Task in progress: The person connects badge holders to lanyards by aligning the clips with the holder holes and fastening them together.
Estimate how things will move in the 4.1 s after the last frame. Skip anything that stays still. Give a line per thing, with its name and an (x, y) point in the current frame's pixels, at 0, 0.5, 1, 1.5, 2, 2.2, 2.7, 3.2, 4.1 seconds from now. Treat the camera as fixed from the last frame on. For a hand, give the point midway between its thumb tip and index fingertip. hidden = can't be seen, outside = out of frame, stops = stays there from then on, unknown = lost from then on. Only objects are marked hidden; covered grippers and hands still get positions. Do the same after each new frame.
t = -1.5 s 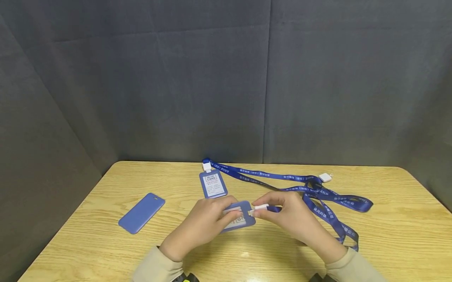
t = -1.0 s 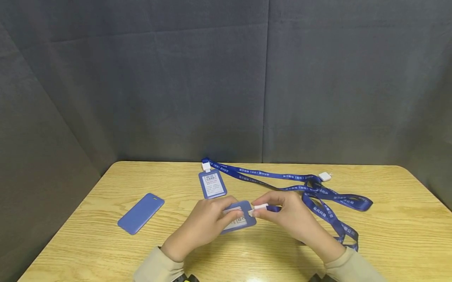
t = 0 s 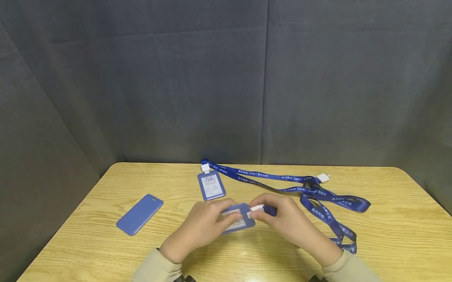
blue ID badge holder: (234, 219) (230, 214) (214, 201) (197, 188) (198, 189) (199, 190) (212, 195) (234, 183) (241, 179)
blue lanyard with white clip: (322, 215) (321, 215) (273, 221) (248, 214) (247, 213) (247, 213) (248, 214) (252, 214) (254, 210)
left hand: (241, 210) (235, 204) (219, 186) (202, 174) (203, 175) (205, 176) (217, 179) (232, 171) (239, 166)
right hand: (249, 207) (256, 194) (274, 177) stops

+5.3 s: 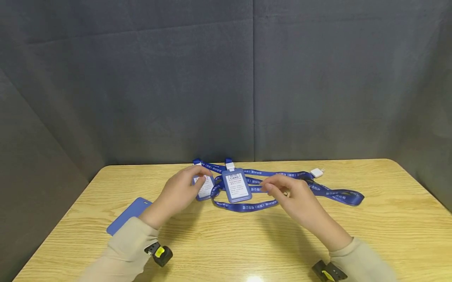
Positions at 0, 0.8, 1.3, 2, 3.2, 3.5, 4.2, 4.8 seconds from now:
blue ID badge holder: (131, 217) (132, 219) (135, 217) (137, 215) (177, 191) (191, 201) (194, 206) (186, 195)
left hand: (209, 174) (151, 199) (149, 205) (149, 206) (180, 175) (192, 183) (195, 189) (188, 178)
right hand: (262, 183) (260, 185) (260, 186) (257, 190) (259, 189) (262, 186) (287, 172) (305, 166)

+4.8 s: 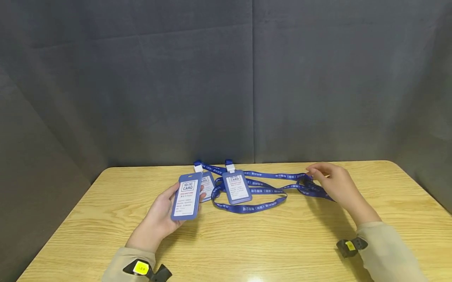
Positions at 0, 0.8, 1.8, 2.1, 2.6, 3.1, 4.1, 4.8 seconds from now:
blue ID badge holder: (186, 197) (193, 197) (194, 200) (194, 200) (194, 199) (196, 200) (206, 207) (214, 215)
blue lanyard with white clip: (321, 192) (328, 194) (330, 192) (329, 187) (330, 188) (324, 188) (325, 193) (324, 196)
left hand: (189, 180) (193, 178) (195, 180) (195, 180) (195, 179) (200, 182) (216, 195) (220, 204)
right hand: (304, 167) (313, 168) (337, 149) (350, 138) (346, 135) (325, 136) (265, 169) (255, 184)

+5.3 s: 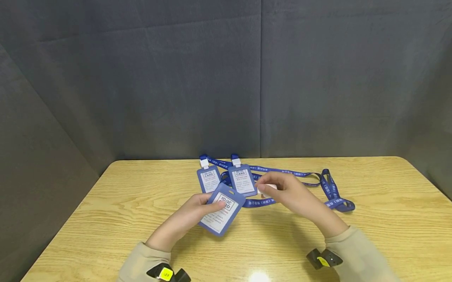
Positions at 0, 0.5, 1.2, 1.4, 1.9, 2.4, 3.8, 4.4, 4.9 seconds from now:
blue ID badge holder: (221, 210) (221, 207) (222, 205) (222, 205) (223, 207) (224, 209) (228, 214) (228, 215) (231, 217)
left hand: (227, 198) (225, 193) (224, 193) (226, 194) (228, 195) (229, 194) (233, 198) (235, 201) (237, 202)
right hand: (256, 184) (256, 183) (247, 191) (246, 193) (244, 196) (245, 196) (246, 198) stops

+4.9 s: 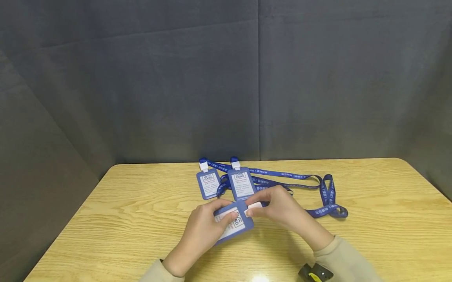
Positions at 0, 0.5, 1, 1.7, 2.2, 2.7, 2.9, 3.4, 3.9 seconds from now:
blue ID badge holder: (230, 221) (231, 223) (233, 223) (241, 224) (249, 223) (247, 210) (249, 209) (258, 204) (281, 182)
blue lanyard with white clip: (328, 204) (329, 205) (329, 206) (329, 201) (320, 212) (329, 187) (326, 190) (325, 191) (305, 206)
left hand: (237, 206) (237, 206) (238, 205) (245, 205) (250, 202) (242, 194) (243, 196) (242, 197) (226, 189)
right hand: (246, 204) (246, 205) (244, 201) (262, 180) (288, 161) (267, 184) (263, 190) (263, 187) (281, 165)

